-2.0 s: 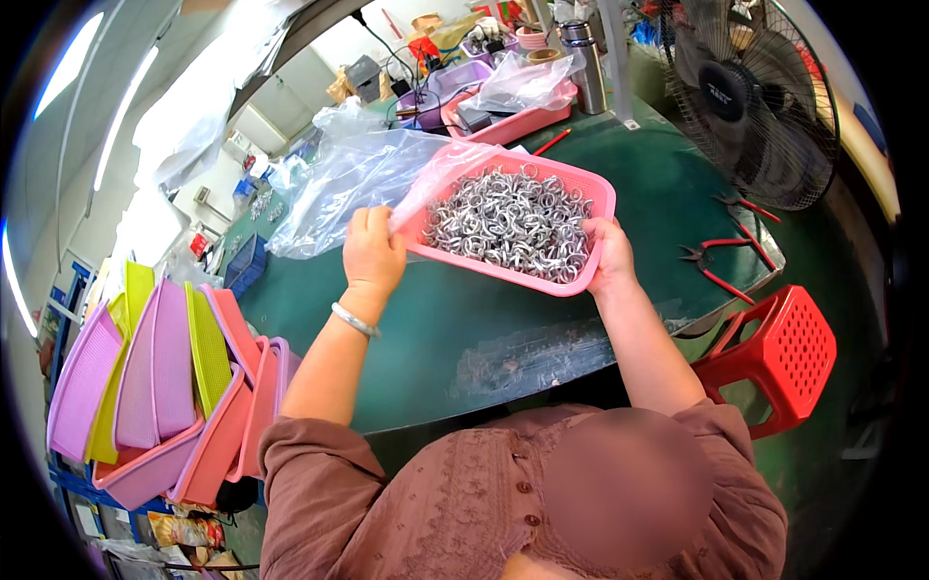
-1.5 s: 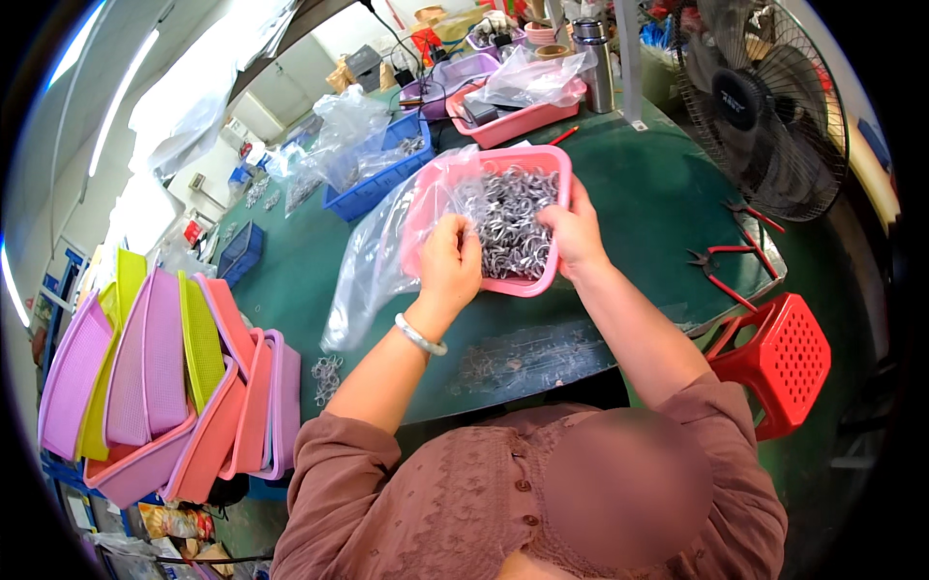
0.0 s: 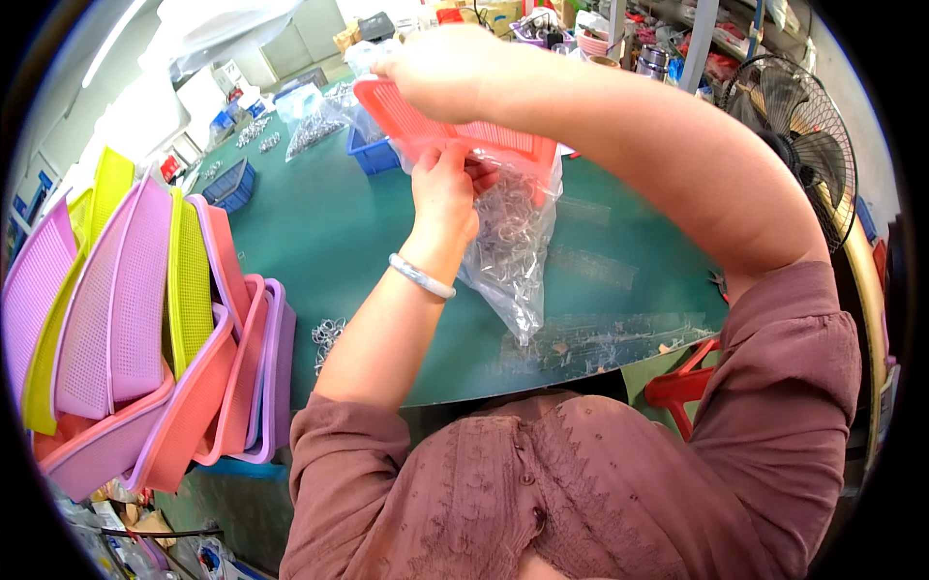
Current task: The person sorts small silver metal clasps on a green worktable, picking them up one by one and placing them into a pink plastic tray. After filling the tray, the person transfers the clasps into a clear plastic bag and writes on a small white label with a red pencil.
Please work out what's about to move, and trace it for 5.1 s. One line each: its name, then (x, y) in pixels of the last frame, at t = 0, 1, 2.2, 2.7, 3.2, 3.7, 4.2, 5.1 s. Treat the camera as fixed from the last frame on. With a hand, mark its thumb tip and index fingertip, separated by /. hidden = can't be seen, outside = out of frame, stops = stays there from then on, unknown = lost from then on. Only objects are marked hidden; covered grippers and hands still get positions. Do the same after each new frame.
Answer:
pink plastic tray with sticker: (462, 133) (676, 153) (667, 197) (661, 190) stops
clear plastic bag: (508, 239) (423, 167) (378, 149) stops
pile of silver metal clasps: (508, 244) (438, 219) (397, 188) stops
red pencil: (601, 145) (601, 145) (601, 145) (601, 145) (580, 157) (580, 154) (640, 122) (725, 208)
left hand: (460, 142)/(465, 142) (343, 48)/(352, 47) (485, 160)/(480, 148) (554, 164)/(543, 154) (554, 162)/(542, 158) (554, 161)/(544, 158) (566, 162)/(545, 153) (569, 148)/(565, 150)
right hand: (418, 84)/(392, 79) (737, 169)/(734, 129) (722, 221)/(743, 206) (663, 149)/(651, 135) (600, 152)/(593, 154) (596, 149)/(587, 150) (645, 133)/(644, 124) (724, 216)/(727, 209)

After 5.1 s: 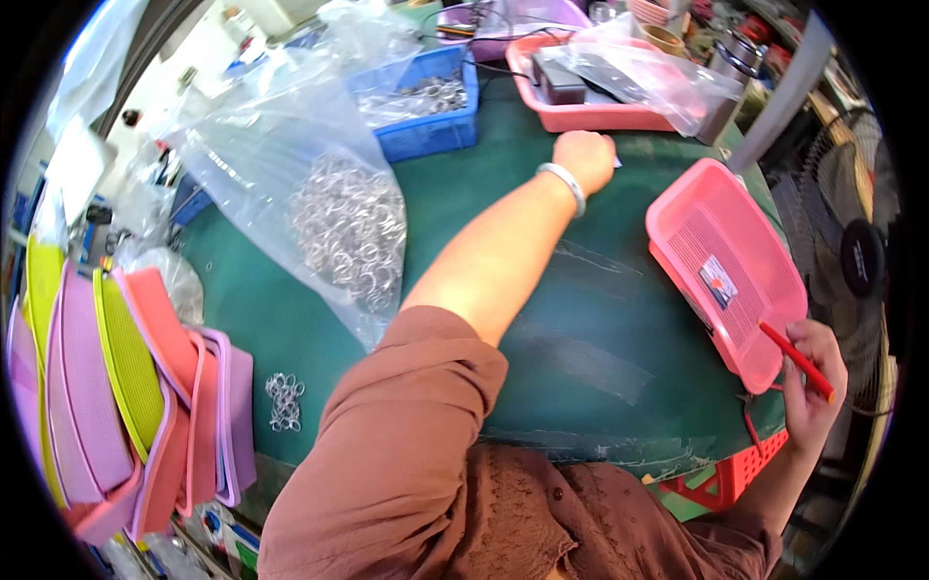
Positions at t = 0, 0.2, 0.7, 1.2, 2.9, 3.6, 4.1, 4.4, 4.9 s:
red pencil: (797, 360) (793, 377) (774, 416) (684, 371) (554, 169) (518, 402) (483, 419) (476, 424) (476, 422)
small white paper label: hidden hidden hidden hidden (437, 355) (428, 404) stops
white paper slip with writing: (614, 159) (605, 153) (561, 165) (572, 305) (563, 159) (587, 170) stops
left hand: (604, 154)/(597, 154) (586, 142)/(582, 146) (550, 161)/(550, 154) (542, 303)/(556, 280) (417, 353)/(410, 346) (405, 423)/(418, 411) (412, 429)/(420, 422) stops
right hand: (790, 361)/(798, 356) (787, 376)/(795, 373) (768, 411)/(782, 390) (634, 352)/(621, 335) (563, 161)/(571, 160) (478, 397)/(486, 388) (445, 412)/(457, 411) (439, 419)/(453, 415) (438, 417)/(454, 414)

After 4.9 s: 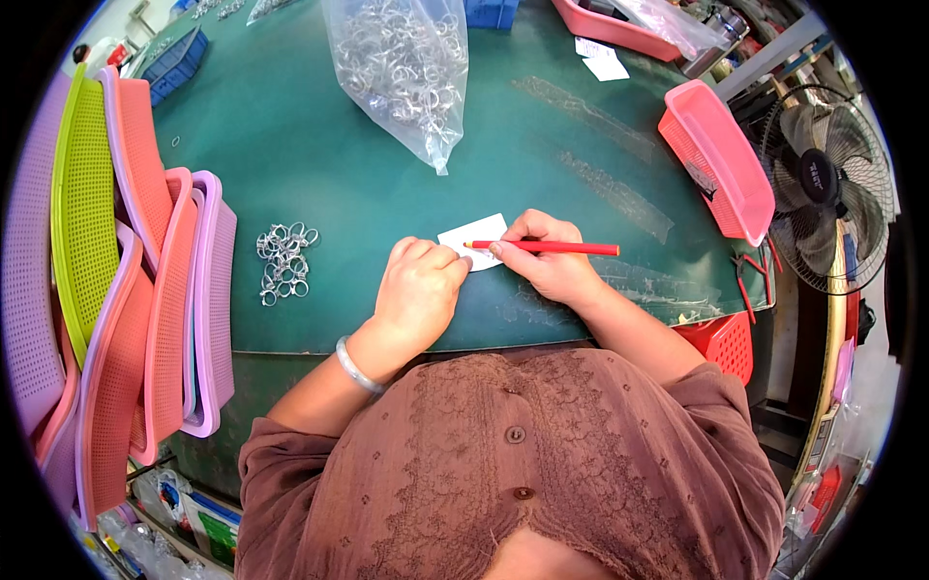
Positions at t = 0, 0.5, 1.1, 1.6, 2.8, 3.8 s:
clear plastic bag: (401, 62) (401, 62) (401, 62) (401, 62) (401, 62) (385, 7)
red pencil: (543, 246) (554, 241) (563, 235) (571, 229) (597, 194) (578, 106)
small white paper label: (475, 242) (476, 242) (478, 243) (479, 243) outside hidden

